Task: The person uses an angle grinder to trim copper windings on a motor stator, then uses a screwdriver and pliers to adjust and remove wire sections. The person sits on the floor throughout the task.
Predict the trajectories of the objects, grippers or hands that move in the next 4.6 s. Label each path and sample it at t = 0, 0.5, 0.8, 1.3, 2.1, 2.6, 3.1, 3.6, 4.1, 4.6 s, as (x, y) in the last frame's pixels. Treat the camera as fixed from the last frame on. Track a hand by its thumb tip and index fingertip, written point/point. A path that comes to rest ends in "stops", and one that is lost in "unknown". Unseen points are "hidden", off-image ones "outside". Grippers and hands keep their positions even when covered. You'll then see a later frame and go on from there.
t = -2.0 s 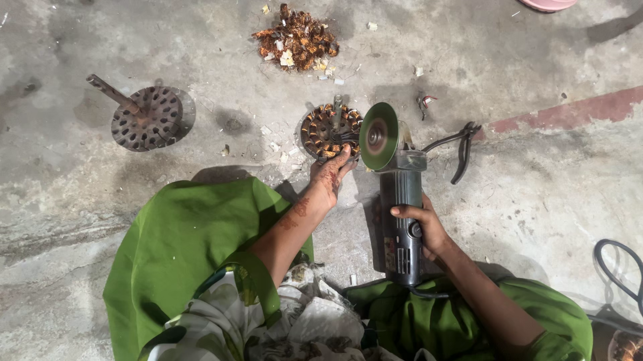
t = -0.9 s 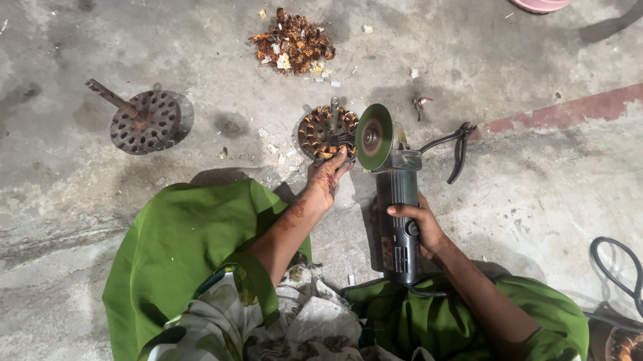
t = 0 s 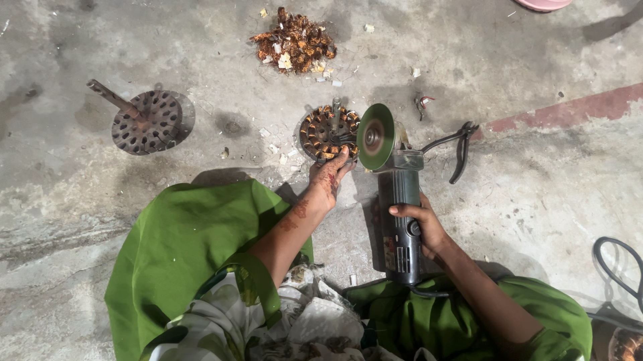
left hand: (346, 152)/(344, 151) (346, 151)/(344, 149) (347, 150)/(345, 150) (348, 150)/(345, 150) (347, 151)/(344, 150) (347, 151)/(345, 149) (328, 141)/(330, 150) (334, 148)/(344, 153) (343, 150)/(347, 151) (343, 150)/(346, 151)

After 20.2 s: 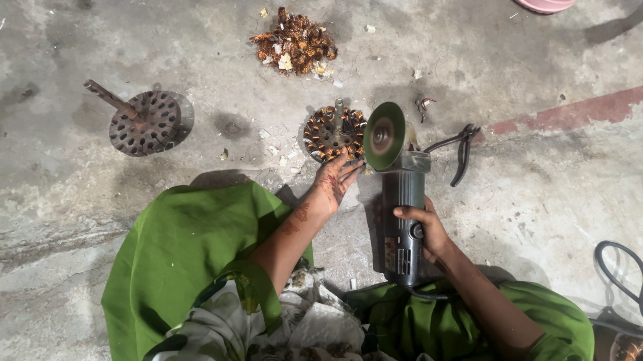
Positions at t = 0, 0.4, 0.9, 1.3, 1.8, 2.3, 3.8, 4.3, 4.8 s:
left hand: (345, 149)/(349, 154) (334, 150)/(336, 158) (349, 153)/(351, 155) stops

